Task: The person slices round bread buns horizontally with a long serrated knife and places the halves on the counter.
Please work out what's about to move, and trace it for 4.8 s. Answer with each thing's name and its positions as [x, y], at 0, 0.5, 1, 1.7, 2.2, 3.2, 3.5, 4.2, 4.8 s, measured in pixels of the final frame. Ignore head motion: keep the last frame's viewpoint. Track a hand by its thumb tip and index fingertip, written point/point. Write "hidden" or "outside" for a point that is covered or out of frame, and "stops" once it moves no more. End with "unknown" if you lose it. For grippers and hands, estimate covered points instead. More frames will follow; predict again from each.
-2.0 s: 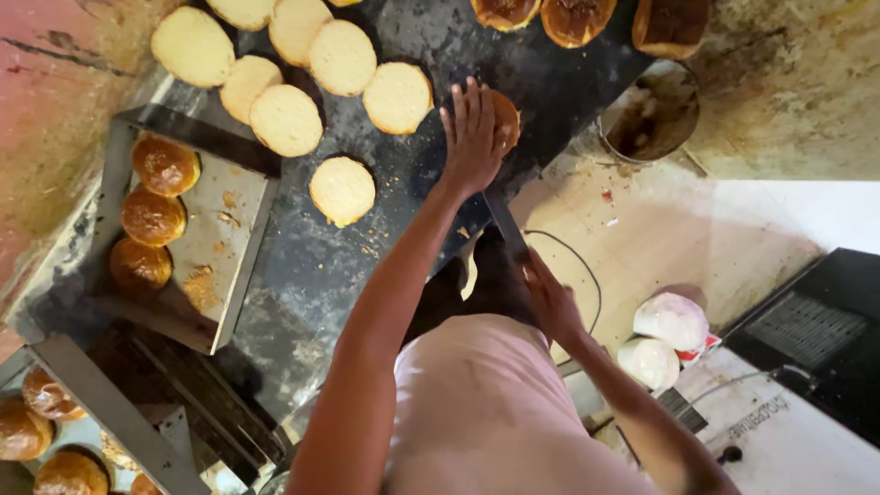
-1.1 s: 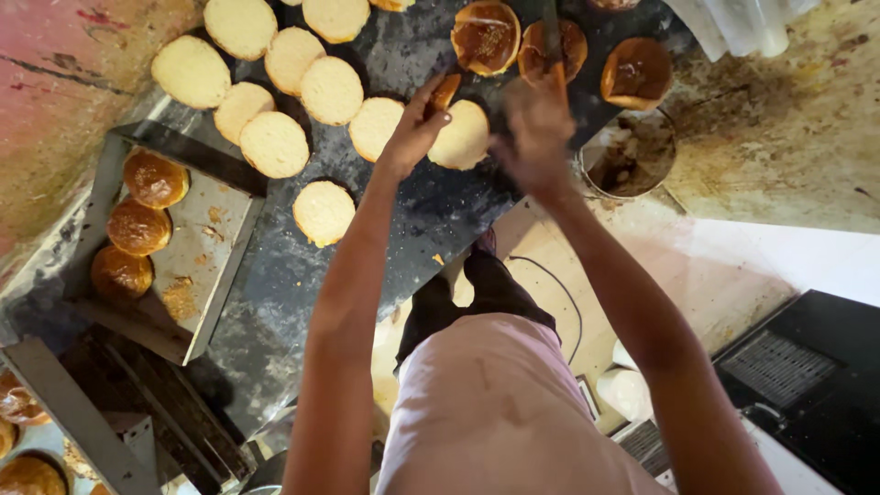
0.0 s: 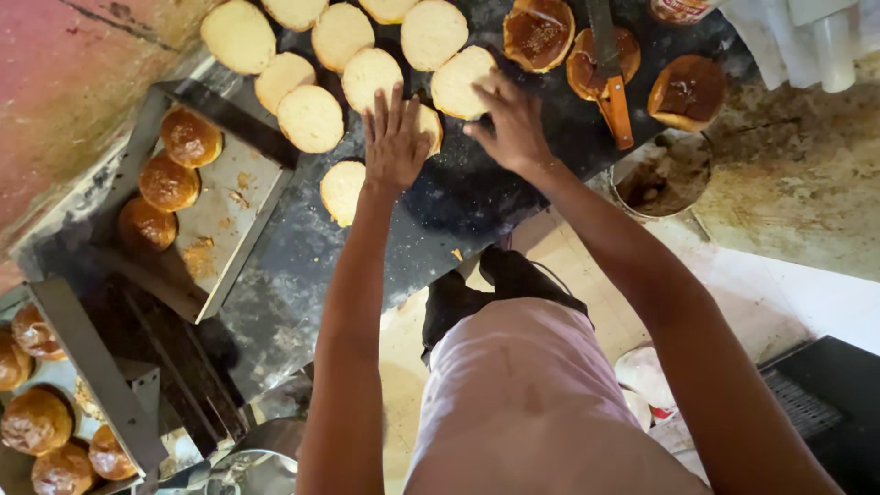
long serrated knife with orange handle: [605, 58] [605, 58] [605, 58] [526, 98] [268, 278] [347, 302] [332, 290] [307, 265] [333, 221]
pale cut bun half: [415, 131] [402, 155] stops
pale cut bun half: [373, 80] [360, 106] stops
glossy round bun: [146, 224] [146, 224] [146, 224] [146, 224] [146, 224] [164, 247] [153, 252] [199, 282] [83, 438]
left hand: [427, 134]/[412, 96] [415, 186]/[385, 147] [389, 223]/[358, 193] [364, 228]/[357, 200] [159, 333]/[134, 325] [188, 249]/[133, 226] [178, 244]/[131, 230] [201, 268]/[160, 262] [49, 432]/[6, 460]
right hand: [468, 131]/[475, 85] [518, 69]/[523, 13] [549, 28]/outside [566, 105]/[588, 68] [410, 233]/[412, 199] [445, 315]/[466, 283] [430, 301]/[448, 268] [411, 281]/[415, 244] [410, 260]/[420, 220]

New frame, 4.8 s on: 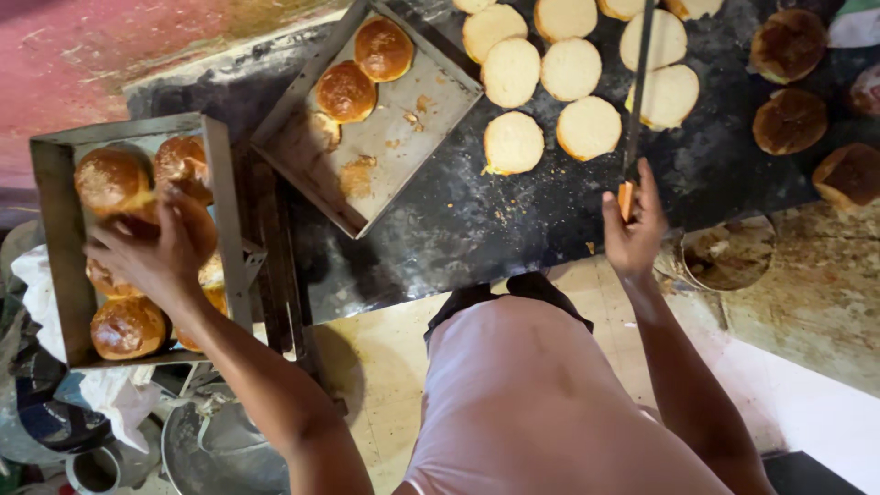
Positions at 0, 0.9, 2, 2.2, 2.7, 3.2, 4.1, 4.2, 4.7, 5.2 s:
long serrated knife with orange handle: [637, 110] [632, 185] [631, 182] [632, 183] [576, 135] [673, 98] [673, 98] [673, 98] [673, 98] [666, 85]
shallow metal baking tray: [367, 117] [367, 117] [367, 117] [367, 117] [367, 117] [367, 117] outside hidden hidden hidden
glossy round bun: [186, 231] [148, 215] stops
glossy round bun: [345, 92] [341, 64] [358, 55] [356, 58] [355, 17] [284, 229] [366, 148] [374, 133] [411, 75] [310, 51]
glossy round bun: [384, 49] [384, 49] [368, 12] [366, 18] [376, 86] [350, 269] [373, 211] [371, 203] [386, 182] [352, 143]
left hand: [166, 206]/[111, 213] [388, 73]/[341, 12] [374, 12]/outside [371, 18]/[357, 15] [369, 45]/[324, 31] [300, 241]/[256, 244] [355, 157]/[335, 156] [358, 145]/[339, 142] [390, 120]/[361, 102] [239, 65]/[251, 80]
right hand: [607, 197]/[646, 162] [596, 252]/[637, 230] [594, 245]/[636, 224] [595, 247]/[639, 227] [561, 215]/[599, 186] [445, 153]/[474, 137] outside/[850, 1] outside outside [587, 157]/[636, 110]

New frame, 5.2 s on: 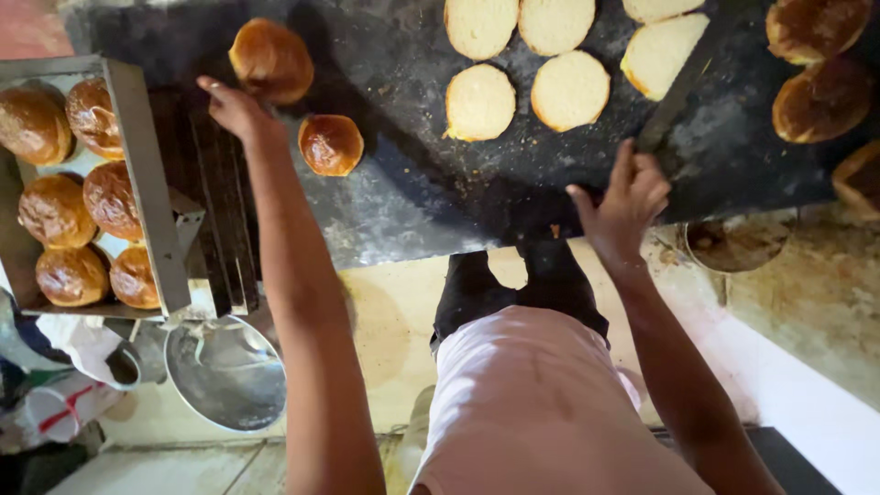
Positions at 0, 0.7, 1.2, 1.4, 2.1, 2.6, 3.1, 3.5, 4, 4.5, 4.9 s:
long serrated knife with orange handle: [671, 107] [416, 170] [345, 127] [341, 130] [326, 181] [328, 187] [341, 258] [470, 154] [500, 120] [501, 111] [512, 103]
glossy round bun: [271, 60] [170, 18] stops
glossy round bun: [330, 144] [325, 153] [320, 147] [318, 146] [316, 147] [317, 145] [320, 152] [336, 118] [365, 42] [365, 35] [353, 2]
left hand: [200, 67]/[218, 77] [326, 165]/[286, 129] [312, 153]/[291, 123] [311, 153]/[288, 122] [306, 153]/[288, 122] [304, 155]/[281, 123] [302, 152]/[274, 117] [350, 148]/[297, 97] [349, 71]/[354, 3] outside [350, 36]/outside
right hand: [571, 187]/[629, 143] [433, 249]/[437, 244] [345, 200]/[355, 168] [347, 197]/[355, 166] [323, 221]/[324, 188] [322, 225]/[325, 198] [371, 302]/[363, 269] [470, 231]/[479, 196] [477, 189]/[496, 160] [475, 178]/[497, 152] [478, 171]/[503, 145]

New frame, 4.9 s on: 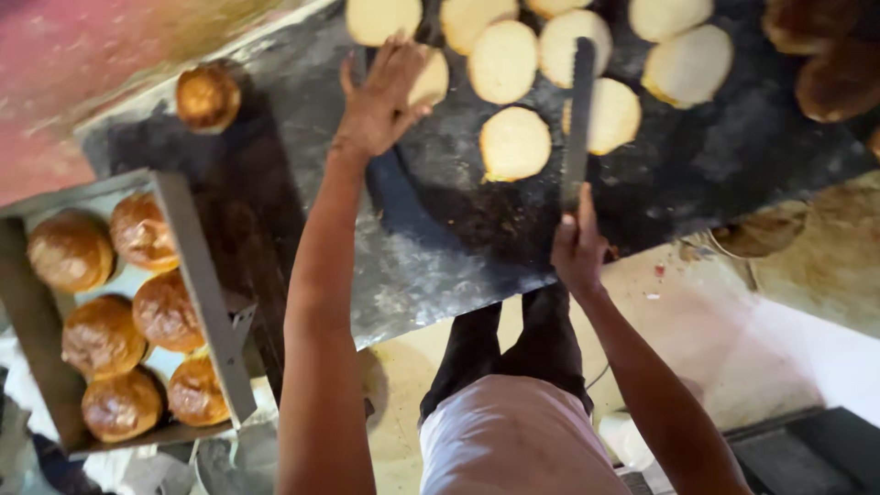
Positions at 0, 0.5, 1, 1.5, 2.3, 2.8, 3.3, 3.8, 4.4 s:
long serrated knife with orange handle: [577, 144] [583, 144] [410, 215] [379, 214] [382, 249] [393, 273] [367, 285] [423, 247] [500, 146]
glossy round bun: [208, 98] [235, 134] [361, 219] [362, 230] [362, 228] [365, 231] [357, 243] [370, 226] [362, 113]
glossy round bun: [417, 77] [422, 113] stops
left hand: [413, 107]/[401, 61] [247, 134]/[228, 133] [356, 220]/[321, 202] [362, 228]/[336, 204] [361, 227]/[334, 199] [365, 221]/[330, 194] [306, 236]/[312, 200] [395, 247]/[338, 229] [355, 134]/[351, 72]
right hand: [567, 216]/[587, 187] [571, 226]/[589, 192] [445, 267]/[447, 232] [411, 250]/[406, 217] [406, 271]/[394, 239] [403, 294]/[389, 267] [395, 295]/[390, 274] [482, 301]/[464, 283] [560, 221]/[551, 200]

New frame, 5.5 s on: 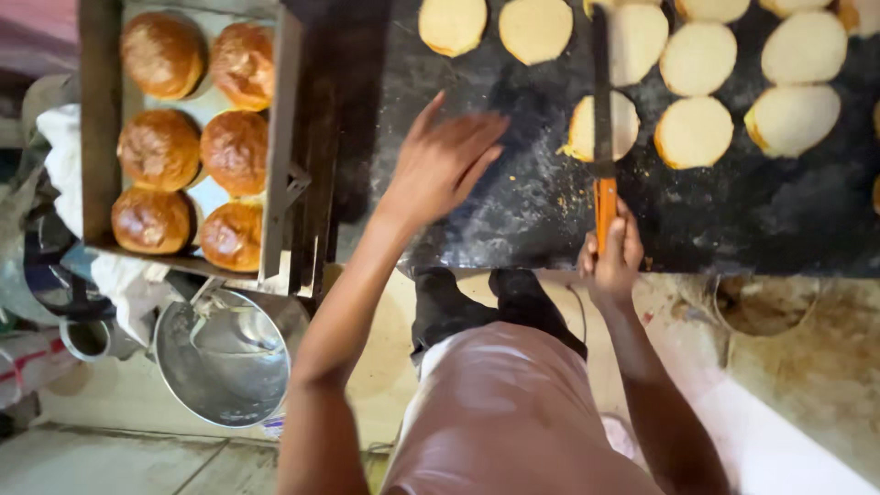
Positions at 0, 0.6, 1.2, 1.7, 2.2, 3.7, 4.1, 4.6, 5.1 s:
long serrated knife with orange handle: [604, 131] [516, 117] [559, 170] [529, 160] [448, 193] [408, 224] [468, 221] [547, 216] [533, 191]
glossy round bun with sesame: [162, 55] [215, 76] [148, 49] [300, 115] [404, 179] [407, 171] [404, 175] [425, 155] [449, 148]
left hand: [487, 148]/[488, 113] [232, 84]/[157, 38] [141, 31]/[111, 11] [283, 123]/[299, 76] [401, 168]/[391, 137] [409, 168]/[390, 138] [408, 164]/[382, 132] [444, 175]/[396, 131] [437, 165]/[444, 115]
right hand: [618, 221]/[608, 197] [505, 211]/[500, 189] [531, 253]/[528, 229] [513, 263]/[512, 225] [466, 244]/[478, 216] [419, 256]/[421, 229] [396, 260]/[396, 244] [578, 270]/[579, 246] [524, 233]/[535, 206]

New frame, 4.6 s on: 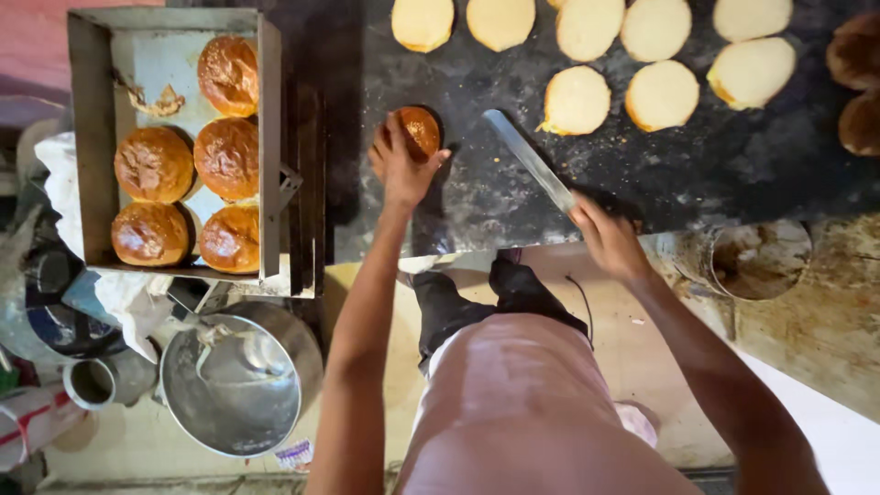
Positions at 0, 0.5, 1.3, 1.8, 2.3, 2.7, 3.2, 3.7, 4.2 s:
long serrated knife with orange handle: [539, 168] [538, 146] [601, 141] [537, 152] stops
plastic jar with red lid: hidden hidden hidden hidden hidden [658, 121] [453, 206] [339, 196] [309, 207]
glossy round bun with sesame: [414, 133] [436, 124] [416, 133] stops
left hand: [435, 148]/[383, 111] [426, 140]/[427, 91] [432, 121]/[422, 78] [536, 144]/[541, 100] [653, 182]/[660, 132] [620, 161]/[582, 94] [383, 195]/[415, 176] [285, 200]/[344, 169] [264, 202]/[325, 168]
right hand: [578, 219]/[576, 196] [520, 188]/[527, 160] [569, 205]/[583, 183] [862, 143]/outside unknown

